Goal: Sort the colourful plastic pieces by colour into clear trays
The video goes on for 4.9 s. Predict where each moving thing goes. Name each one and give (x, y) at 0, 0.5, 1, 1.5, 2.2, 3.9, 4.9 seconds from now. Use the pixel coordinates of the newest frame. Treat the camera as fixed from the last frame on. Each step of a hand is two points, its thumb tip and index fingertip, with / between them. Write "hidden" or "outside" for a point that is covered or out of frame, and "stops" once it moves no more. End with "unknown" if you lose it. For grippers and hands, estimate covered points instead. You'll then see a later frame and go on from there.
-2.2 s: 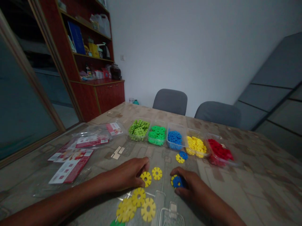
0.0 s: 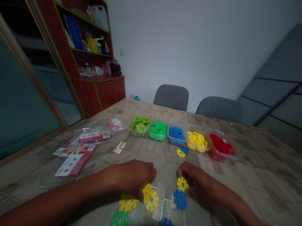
yellow snowflake disc: (146, 188) (133, 188) (129, 193) (160, 163) (163, 156) hidden hidden
yellow snowflake disc: (147, 193) (133, 194) (130, 197) (163, 166) (166, 158) hidden hidden
yellow snowflake disc: hidden (131, 200) (130, 201) (166, 168) (170, 159) hidden hidden
yellow snowflake disc: (128, 203) (126, 206) (128, 206) (164, 171) (169, 161) hidden hidden
yellow snowflake disc: (151, 200) (151, 200) (153, 197) (182, 165) (186, 165) hidden hidden
yellow snowflake disc: (182, 184) (160, 197) (159, 192) (181, 163) (187, 167) hidden hidden
yellow snowflake disc: (181, 153) (181, 153) (181, 153) (181, 153) (187, 162) hidden hidden
blue snowflake disc: (184, 149) (184, 149) (184, 149) (184, 149) (184, 149) (184, 149) (183, 162)
blue snowflake disc: (165, 223) (165, 223) (165, 223) (165, 223) (165, 223) (165, 223) (163, 217)
left hand: (142, 202)/(151, 185) (124, 198)/(135, 193) (119, 206)/(134, 195) (158, 176)/(164, 166) (164, 164)/(166, 156) unknown
right hand: (193, 193)/(182, 181) (167, 202)/(159, 189) (165, 200)/(157, 187) (188, 170)/(178, 161) (190, 168)/(189, 161) (187, 202)/(182, 194) (184, 166)/(183, 158)

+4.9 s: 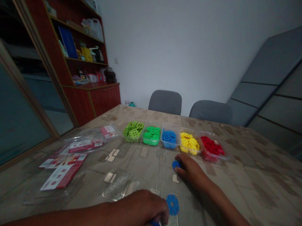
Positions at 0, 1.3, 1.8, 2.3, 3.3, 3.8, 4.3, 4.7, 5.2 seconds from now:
left hand: outside (155, 144)/(157, 144) unknown
right hand: (178, 170)/(176, 162) (183, 155)/(178, 153) unknown

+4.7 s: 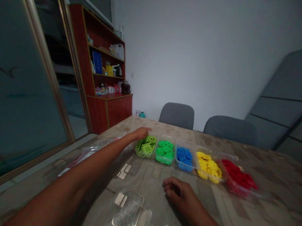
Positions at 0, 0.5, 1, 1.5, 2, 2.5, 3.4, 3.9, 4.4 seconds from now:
clear tray of lime green pieces: (146, 146) (146, 146) (146, 146) (145, 146) (144, 155) outside outside stops
clear lid with red and white label: (92, 150) (92, 150) (92, 150) (92, 150) (92, 150) (92, 150) (92, 150) (100, 152) (107, 154)
right hand: (167, 193)/(163, 188) (146, 161)/(149, 157) (144, 161)/(146, 158) (145, 163)/(147, 159) (152, 165)/(153, 169) (200, 208)/(198, 215) unknown

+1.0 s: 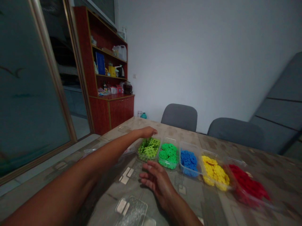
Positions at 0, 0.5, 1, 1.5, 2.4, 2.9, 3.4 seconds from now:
clear tray of lime green pieces: (149, 149) (148, 149) (147, 159) outside outside stops
clear lid with red and white label: (100, 160) (100, 160) (100, 160) (100, 160) (100, 160) (105, 158) (109, 156)
left hand: (156, 138)/(157, 135) (154, 137)/(156, 135) (151, 142)/(152, 140) outside/(160, 202) unknown
right hand: (148, 165)/(150, 162) (149, 168)/(150, 163) (156, 171)/(156, 174) (209, 219)/(206, 225) unknown

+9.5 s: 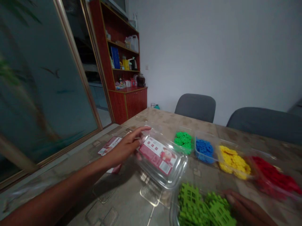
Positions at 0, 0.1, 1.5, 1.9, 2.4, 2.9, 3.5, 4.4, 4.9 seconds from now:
clear tray of lime green pieces: hidden (206, 214) (206, 220) (208, 220) (207, 221) (207, 219) (207, 223) (204, 217) (204, 218)
clear lid with red and white label: (159, 156) (174, 165) hidden (208, 213) (207, 214) (207, 213) (207, 218) (204, 213) (204, 214)
left hand: (146, 140)/(151, 129) (158, 150)/(160, 136) unknown

